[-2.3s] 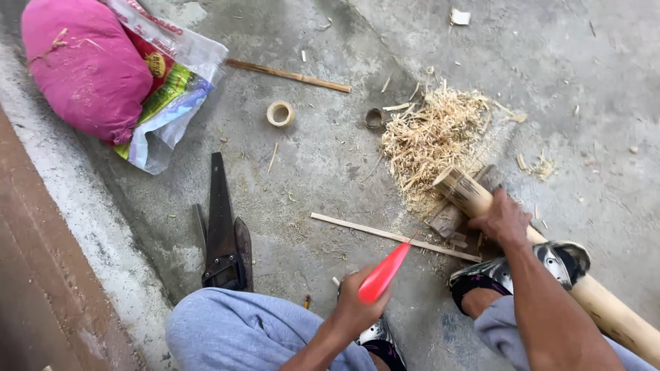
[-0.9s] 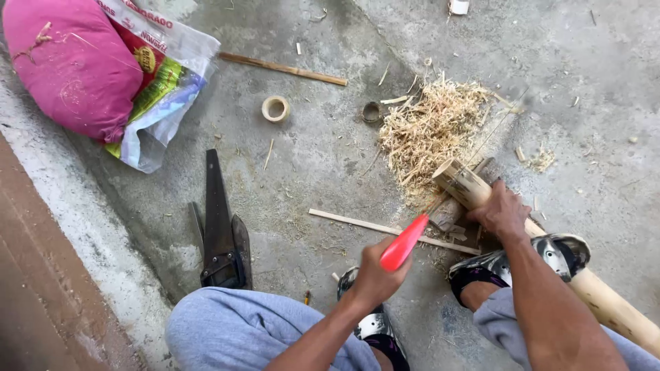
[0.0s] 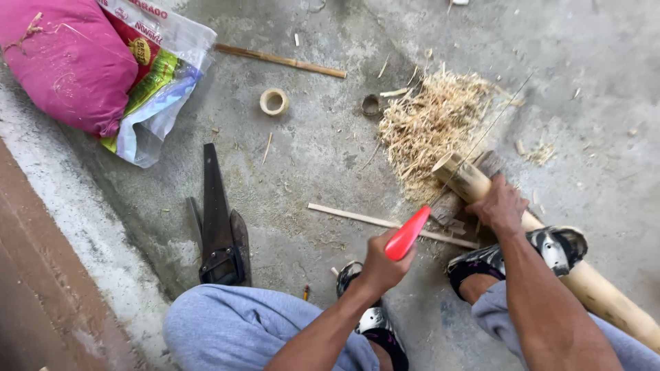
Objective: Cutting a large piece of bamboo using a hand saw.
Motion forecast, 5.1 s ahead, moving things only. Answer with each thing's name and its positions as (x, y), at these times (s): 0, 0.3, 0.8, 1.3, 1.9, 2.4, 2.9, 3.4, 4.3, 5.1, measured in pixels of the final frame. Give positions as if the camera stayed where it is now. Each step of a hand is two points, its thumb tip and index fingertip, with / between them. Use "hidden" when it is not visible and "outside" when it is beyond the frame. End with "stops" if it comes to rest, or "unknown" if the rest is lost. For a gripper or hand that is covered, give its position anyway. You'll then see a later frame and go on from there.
red-handled hand saw: (437, 198) (388, 265) (387, 265) (391, 261) (379, 270) (389, 261) (409, 222) (374, 217) (401, 229) (406, 224)
large bamboo pole: (552, 247) (550, 246) (547, 248) (549, 244) (546, 238) (547, 236) (551, 241) (533, 232) (553, 255) (550, 247)
left hand: (407, 256)/(401, 250) (364, 315)/(361, 308) (357, 324)/(351, 318) (367, 314)/(361, 304) (358, 323)/(353, 316) (369, 313)/(363, 308) (386, 277)/(377, 272) (349, 290)/(338, 291) (370, 288)/(360, 287) (371, 282)/(365, 275)
right hand: (467, 208)/(493, 187) (469, 212)/(493, 191) (469, 214)/(493, 190) (469, 212)/(492, 187) (469, 212)/(493, 185) (469, 210)/(492, 183) (462, 204)/(490, 177) (481, 170)/(490, 168) (472, 218)/(495, 192) (470, 215)/(492, 193)

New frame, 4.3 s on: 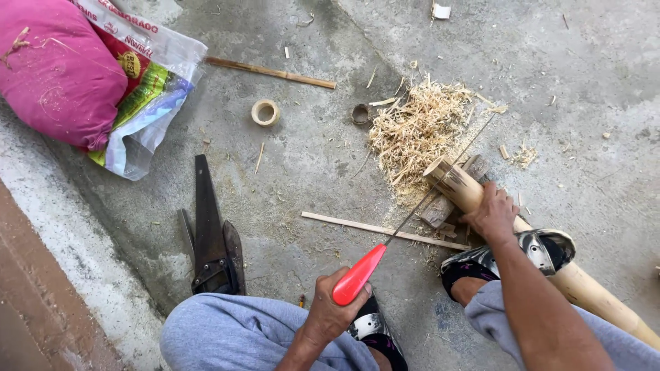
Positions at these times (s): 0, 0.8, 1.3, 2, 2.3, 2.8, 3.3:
red-handled hand saw: (399, 229) (403, 224) (410, 215) (418, 209) (417, 211) stops
large bamboo pole: (542, 250) (540, 242) (540, 239) (541, 243) (538, 241) (539, 241) (532, 241)
left hand: (371, 288)/(361, 287) (371, 282)/(365, 275) (374, 272)/(368, 265) (387, 257)/(381, 257) (385, 269)/(377, 269) (384, 272)/(375, 274) (394, 266)/(386, 262)

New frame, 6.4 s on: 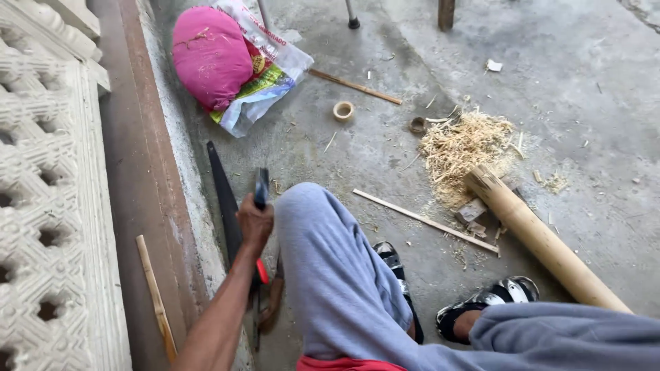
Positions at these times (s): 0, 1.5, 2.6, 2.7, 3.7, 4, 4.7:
black-handled hand saw: (262, 188) (365, 258) (465, 182) (472, 181) (466, 186) (466, 188) (458, 205)
large bamboo pole: (547, 243) hidden (572, 283) (574, 282) (568, 276) stops
left hand: (268, 205)/(262, 204) (373, 284)/(359, 289) (439, 243)/(424, 249) (439, 243)/(424, 250) (434, 246)/(419, 252) (433, 247)/(418, 252) (418, 260)/(411, 265)

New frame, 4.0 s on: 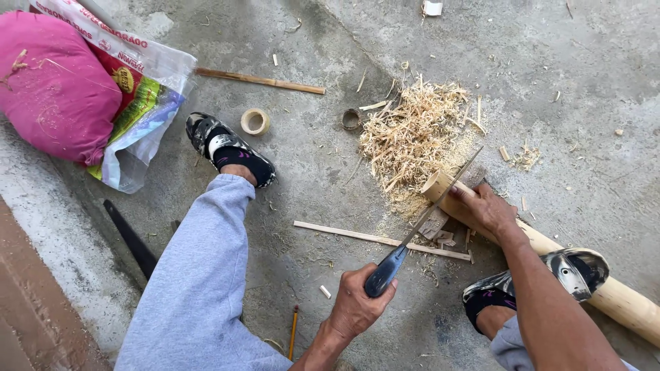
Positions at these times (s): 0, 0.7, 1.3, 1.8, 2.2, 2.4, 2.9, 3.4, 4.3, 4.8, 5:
black-handled hand saw: (414, 232) (407, 248) (446, 204) (416, 233) (400, 258) (444, 199) (447, 194) (429, 217) (441, 201) (441, 199) (396, 260)
large bamboo pole: (544, 248) (542, 247) (544, 251) (543, 244) (540, 249) (543, 249) (539, 251) (540, 250) (535, 242) stops
left hand: (396, 282)/(380, 292) (382, 299)/(376, 306) (428, 245)/(421, 250) (399, 281)/(394, 285) (387, 293)/(383, 296) (424, 246)/(417, 254) (427, 241)/(421, 247) (411, 255)/(402, 261) (423, 248)/(415, 251) (421, 249)/(415, 255) (384, 304)/(382, 303)
right hand: (456, 192)/(471, 199) (456, 190)/(472, 195) (459, 196)/(472, 195) (458, 222)/(478, 201) stops

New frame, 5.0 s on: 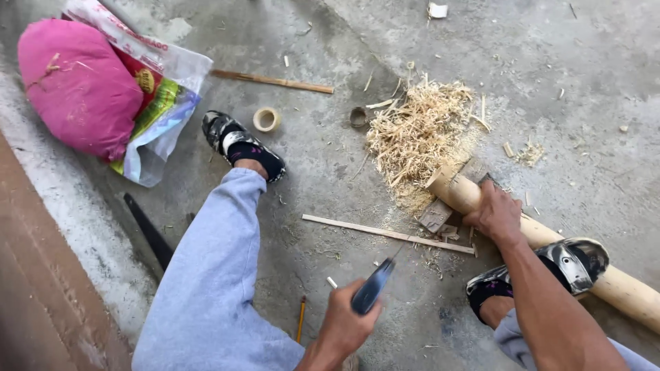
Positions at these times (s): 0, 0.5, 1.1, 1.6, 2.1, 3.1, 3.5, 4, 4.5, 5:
black-handled hand saw: (400, 250) (441, 197) (444, 193) (446, 187) (437, 199) (427, 222) (444, 198) (445, 197) (437, 204) (429, 214)
left hand: (387, 292)/(386, 291) (428, 242)/(422, 247) (432, 238)/(426, 246) (431, 237)/(426, 244) (422, 247)/(420, 251) (414, 271)/(410, 277) (429, 248)/(425, 253) (428, 248)/(424, 254) (421, 256)/(417, 261) (414, 267)/(410, 271)

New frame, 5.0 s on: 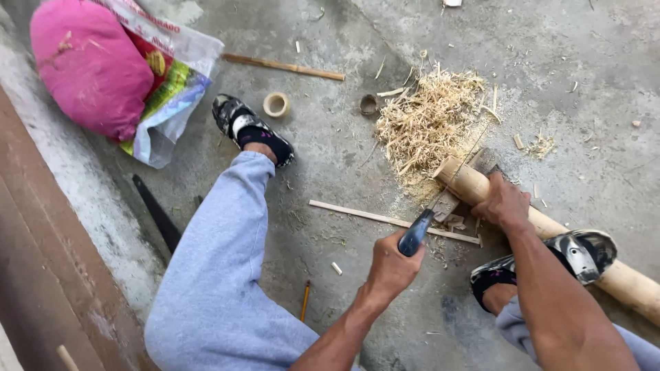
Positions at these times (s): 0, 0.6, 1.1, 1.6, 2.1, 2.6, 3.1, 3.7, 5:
black-handled hand saw: (436, 202) (433, 218) (431, 226) (447, 200) (452, 186) (386, 200) (410, 213) (419, 210) (442, 193)
large bamboo pole: (550, 230) (549, 245) (548, 246) (549, 247) (551, 241) (549, 237) (547, 242) stops
left hand: (420, 254)/(415, 258) (418, 263)/(412, 269) (420, 268)/(415, 274) (434, 241)/(428, 246) (438, 229)/(433, 232) (380, 250)/(370, 261) (396, 257)/(381, 264) (403, 253)/(393, 262) (424, 232)/(419, 236)
right hand: (472, 215)/(489, 190) (471, 219)/(487, 192) (471, 219)/(487, 192) (472, 221)/(488, 194) (468, 220)/(487, 195) (467, 171)/(474, 166) (472, 218)/(491, 192) (483, 209)/(487, 188) (471, 214)/(485, 190)

